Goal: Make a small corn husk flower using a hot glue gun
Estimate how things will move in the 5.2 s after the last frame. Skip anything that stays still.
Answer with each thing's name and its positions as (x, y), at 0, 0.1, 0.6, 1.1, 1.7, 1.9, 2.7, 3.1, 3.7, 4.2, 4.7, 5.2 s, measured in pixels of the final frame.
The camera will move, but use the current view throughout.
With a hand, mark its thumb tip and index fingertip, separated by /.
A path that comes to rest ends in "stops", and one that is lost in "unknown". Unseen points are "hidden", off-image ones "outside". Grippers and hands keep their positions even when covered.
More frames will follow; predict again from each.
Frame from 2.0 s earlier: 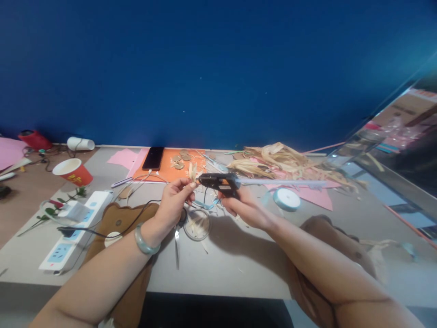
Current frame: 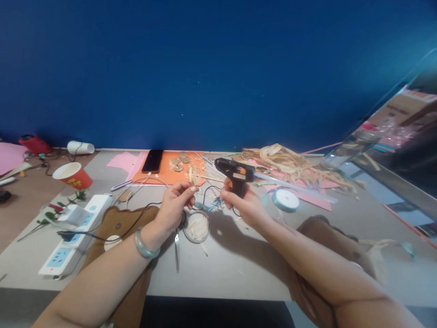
black hot glue gun: (236, 172) (236, 172) (231, 176) (230, 177) (230, 176) (229, 176) (227, 177) (227, 176) (228, 175) stops
small corn husk flower: (193, 177) (196, 181) (205, 189) stops
left hand: (198, 187)/(194, 189) (201, 191)/(198, 193) (208, 199)/(204, 199) (209, 200)/(205, 200) (208, 199)/(204, 200) (207, 198)/(203, 200) (206, 198)/(202, 201) (208, 198)/(203, 201) (207, 198)/(205, 199) (207, 196)/(205, 202) (208, 198)/(207, 204) (210, 199)/(206, 204)
right hand: (221, 193)/(224, 187) (219, 191)/(223, 184) (212, 195)/(219, 187) (211, 195)/(218, 187) (209, 195)/(216, 193) (208, 194)/(213, 197) (207, 193)/(212, 194) (207, 193)/(212, 193) (210, 192)/(214, 193) (210, 194)/(215, 192) stops

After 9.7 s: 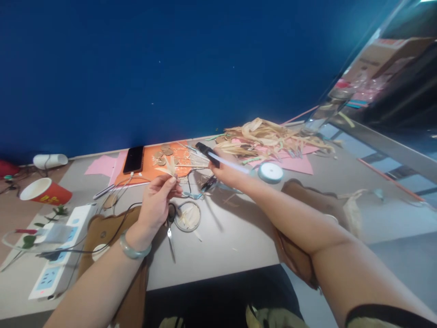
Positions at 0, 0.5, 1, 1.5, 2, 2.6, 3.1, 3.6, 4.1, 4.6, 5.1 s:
black hot glue gun: (208, 153) (208, 171) (209, 176) stops
small corn husk flower: (170, 169) (168, 168) (170, 168) (171, 169) (172, 168) (172, 169) (173, 169) (173, 169) (173, 168) (172, 169) (182, 176)
small corn husk petal: (198, 236) (198, 236) (198, 236) (198, 236) hidden hidden hidden hidden (193, 235) (195, 194) (199, 179)
left hand: (175, 178)/(173, 178) (174, 177)/(171, 177) (175, 177)/(173, 176) (176, 177)/(174, 177) (177, 177)/(174, 177) (177, 178)/(174, 178) (177, 178)/(175, 177) (178, 178)/(176, 177) (177, 178)/(175, 178) (177, 178)/(176, 178) (187, 186)/(183, 187)
right hand: (212, 163)/(210, 159) (219, 170)/(215, 165) (218, 179)/(206, 171) (200, 198)/(202, 208) (204, 247)/(216, 253) (210, 275)/(226, 264) (211, 241)/(182, 234) (200, 239)/(207, 236) (200, 233)/(208, 236) (197, 192)/(201, 192) (200, 171)/(203, 175)

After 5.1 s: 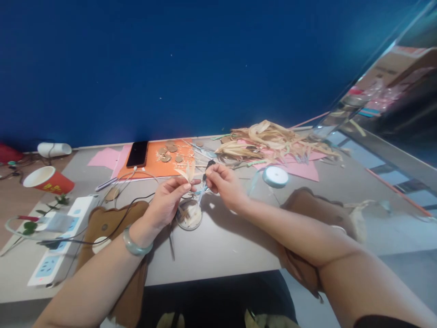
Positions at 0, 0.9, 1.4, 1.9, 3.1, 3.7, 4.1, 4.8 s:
small corn husk petal: (204, 178) (195, 187) (202, 183) hidden (198, 176) (199, 174) (202, 168) (202, 171)
right hand: (206, 170)/(208, 174) (196, 193)/(197, 195) (204, 182)/(204, 183) (203, 192)/(201, 192) (198, 183)/(199, 179) (194, 180)/(196, 182) (200, 174)/(203, 181) (200, 177)/(207, 186)

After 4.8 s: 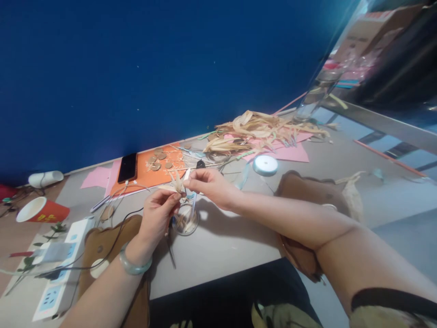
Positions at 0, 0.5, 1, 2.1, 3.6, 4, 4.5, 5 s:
black hot glue gun: (201, 165) (201, 165) (201, 165) (201, 165) (203, 145) (188, 180) stops
small corn husk flower: (178, 185) (177, 185) (177, 185) (178, 185) (158, 174) stops
small corn husk petal: (186, 176) (187, 177) (186, 177) (186, 178) (164, 167) (162, 166) (163, 168) (164, 170)
left hand: (180, 194)/(177, 197) (183, 194)/(180, 195) (183, 193)/(182, 195) (183, 195)/(181, 195) (164, 180)/(163, 183) (161, 180)/(161, 183) (162, 182)/(163, 185) (163, 181)/(165, 186)
right hand: (183, 183)/(193, 190) (182, 185)/(192, 192) (182, 184)/(192, 191) (182, 185)/(191, 192) (198, 155)/(199, 161) (189, 191)/(201, 199) (187, 190)/(194, 196) (189, 190)/(198, 197)

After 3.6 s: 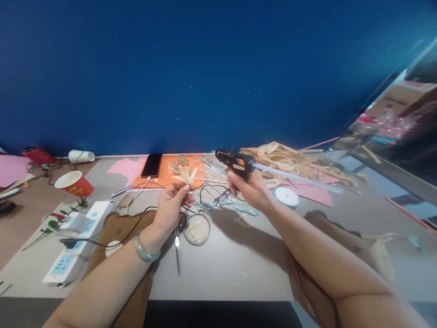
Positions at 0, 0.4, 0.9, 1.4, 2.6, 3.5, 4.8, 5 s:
black hot glue gun: (236, 163) (217, 190) (215, 189) (215, 190) (216, 192) (216, 191) (232, 180) (233, 179)
small corn husk flower: (187, 178) (185, 177) (187, 178) (189, 178) (188, 178) (188, 179) (203, 192) (205, 192)
small corn husk petal: (194, 173) (192, 171) (192, 174) (194, 175) (193, 175) (193, 175) (209, 189) (210, 189)
left hand: (191, 185)/(188, 187) (189, 184)/(186, 187) (190, 186)/(188, 189) (191, 186)/(190, 191) (191, 186)/(190, 190) (190, 186)/(190, 190) (206, 202)/(200, 204) (207, 203)/(201, 205)
right hand: (228, 171)/(226, 176) (215, 201)/(223, 212) (213, 199)/(216, 207) (214, 200)/(220, 209) (214, 201)/(223, 213) (213, 202)/(220, 210) (211, 197)/(214, 196) (210, 197)/(214, 199)

